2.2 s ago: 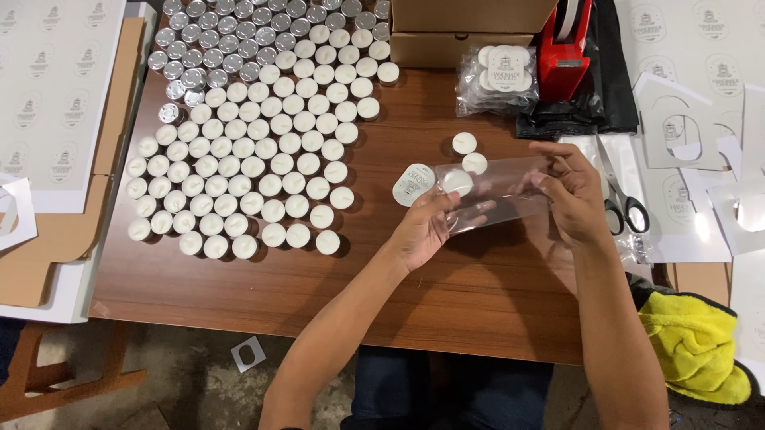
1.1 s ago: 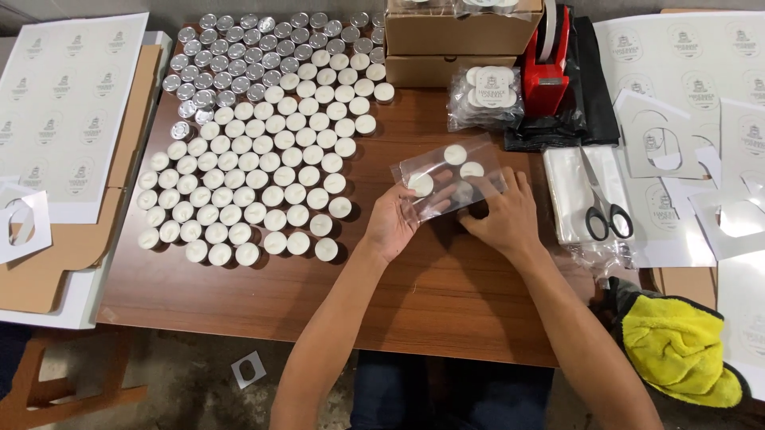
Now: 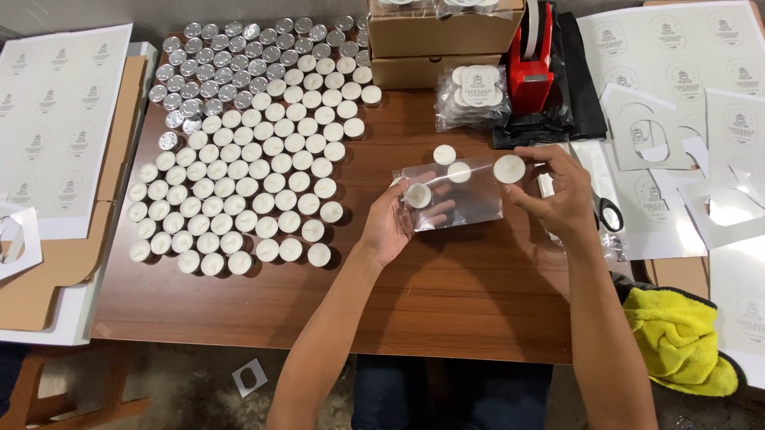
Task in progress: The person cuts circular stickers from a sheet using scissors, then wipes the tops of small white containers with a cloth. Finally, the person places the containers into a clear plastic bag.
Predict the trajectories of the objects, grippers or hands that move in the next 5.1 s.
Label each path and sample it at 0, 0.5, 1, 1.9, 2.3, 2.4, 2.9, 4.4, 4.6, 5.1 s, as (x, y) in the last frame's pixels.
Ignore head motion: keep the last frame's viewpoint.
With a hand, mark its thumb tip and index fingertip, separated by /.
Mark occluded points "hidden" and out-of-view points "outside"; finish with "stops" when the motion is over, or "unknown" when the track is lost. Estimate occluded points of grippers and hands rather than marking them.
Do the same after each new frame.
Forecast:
clear plastic bag: (451, 195) (450, 195) (459, 200) (473, 196) (474, 204) (472, 206) (470, 201) (440, 180) (441, 186) (457, 194)
white tealight candle: (417, 195) (417, 195) (422, 201) (434, 204) (436, 206) (438, 207) (441, 197) (410, 180) (414, 183) (420, 186)
white tealight candle: (509, 168) (508, 171) (495, 185) (461, 197) (462, 200) (465, 200) (463, 211) (418, 204) (422, 208) (425, 212)
white tealight candle: (459, 172) (459, 172) (459, 172) (459, 172) (459, 172) (459, 172) (459, 172) (459, 172) (459, 172) (510, 176)
left hand: (405, 178)/(433, 171) (403, 176)/(435, 172) (419, 185)/(444, 179) (436, 201)/(445, 191) (442, 217)/(447, 191) (441, 226)/(450, 191) (434, 215)/(444, 186) (405, 182)/(415, 167) (409, 184)/(421, 169) (414, 185)/(431, 171)
right hand: (502, 188)/(521, 151) (504, 190)/(522, 155) (498, 201)/(499, 164) (511, 179)/(518, 167) (520, 188)/(485, 172) (514, 203)/(476, 185) (498, 199)/(478, 196) (475, 185)/(481, 170) (466, 191)/(478, 176) (506, 195)/(518, 166)

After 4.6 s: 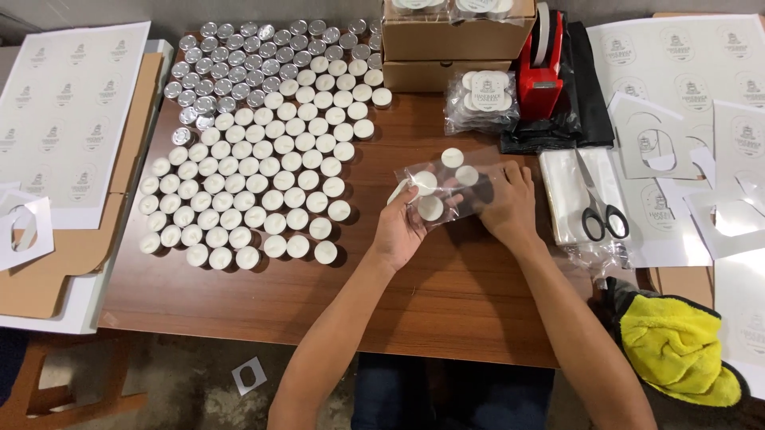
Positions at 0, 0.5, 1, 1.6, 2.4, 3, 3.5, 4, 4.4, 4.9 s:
clear plastic bag: (449, 186) (465, 195) (476, 211) (462, 191) (447, 186) (478, 207) (473, 205) (467, 186) (465, 179) (474, 197)
white tealight candle: (423, 183) (429, 186) (451, 200) (425, 185) (414, 182) (443, 197) (443, 197) (428, 191) (429, 193) (462, 218)
white tealight candle: (430, 208) (433, 212) (453, 224) (432, 210) (421, 205) (443, 222) (447, 222) (441, 214) (447, 213) (489, 217)
white tealight candle: (466, 176) (519, 178) (479, 199) (453, 180) (439, 174) (470, 195) (469, 191) (453, 177) (449, 174) (463, 200)
white tealight candle: (452, 158) (452, 158) (452, 158) (452, 158) (512, 162) (495, 217) (481, 215) (465, 202) (469, 195) (491, 199)
left hand: (418, 183)/(431, 169) (424, 184)/(440, 172) (451, 200)/(461, 189) (414, 178)/(436, 175) (401, 173)/(423, 174) (430, 189)/(451, 185) (436, 194)/(449, 188) (427, 193)/(433, 175) (433, 197)/(430, 181) (451, 199)/(446, 172)
right hand: (473, 193)/(486, 179) (514, 197)/(526, 170) (485, 222)/(484, 193) (525, 167)/(521, 163) (503, 177)/(517, 153) (503, 239)/(491, 208) (497, 215)/(491, 197) (561, 171)/(534, 164) (486, 186)/(478, 184) (498, 180)/(488, 177)

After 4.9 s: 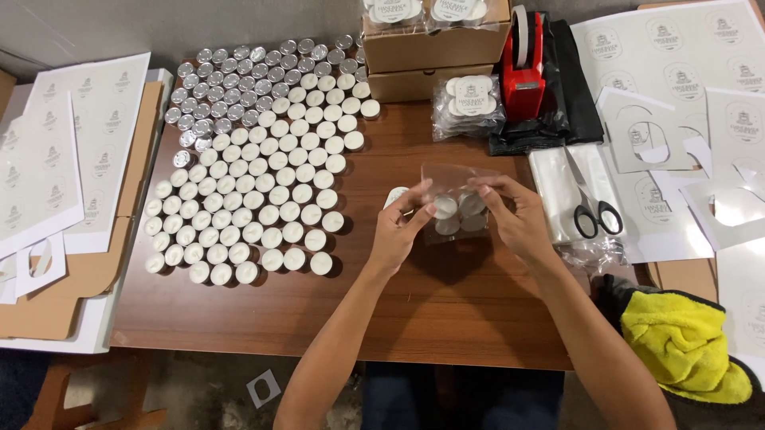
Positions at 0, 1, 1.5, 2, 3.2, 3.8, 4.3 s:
clear plastic bag: (457, 203) (401, 197) (387, 194) (437, 223) (454, 241) stops
white tealight candle: (446, 225) (390, 220) (381, 218) (423, 245) (438, 256) stops
white tealight candle: (472, 222) (415, 218) (406, 218) (447, 247) (462, 262) stops
white tealight candle: (445, 207) (387, 205) (375, 201) (422, 228) (441, 240) stops
white tealight candle: (471, 204) (411, 203) (397, 199) (445, 228) (466, 243) (462, 244) hidden
oval printed label sticker: (397, 201) (422, 202) (434, 202) (513, 175) (463, 220) (461, 232) (460, 231)
left hand: (434, 206)/(429, 180) (378, 196)/(392, 179) (362, 191)/(375, 177) (413, 214)/(428, 206) (439, 228)/(451, 216) stops
right hand: (477, 185)/(468, 182) (447, 184)/(441, 175) (439, 229)/(427, 191) (513, 178)/(529, 141) (480, 202)/(471, 198) (468, 214)/(467, 211) (478, 210)/(472, 211)

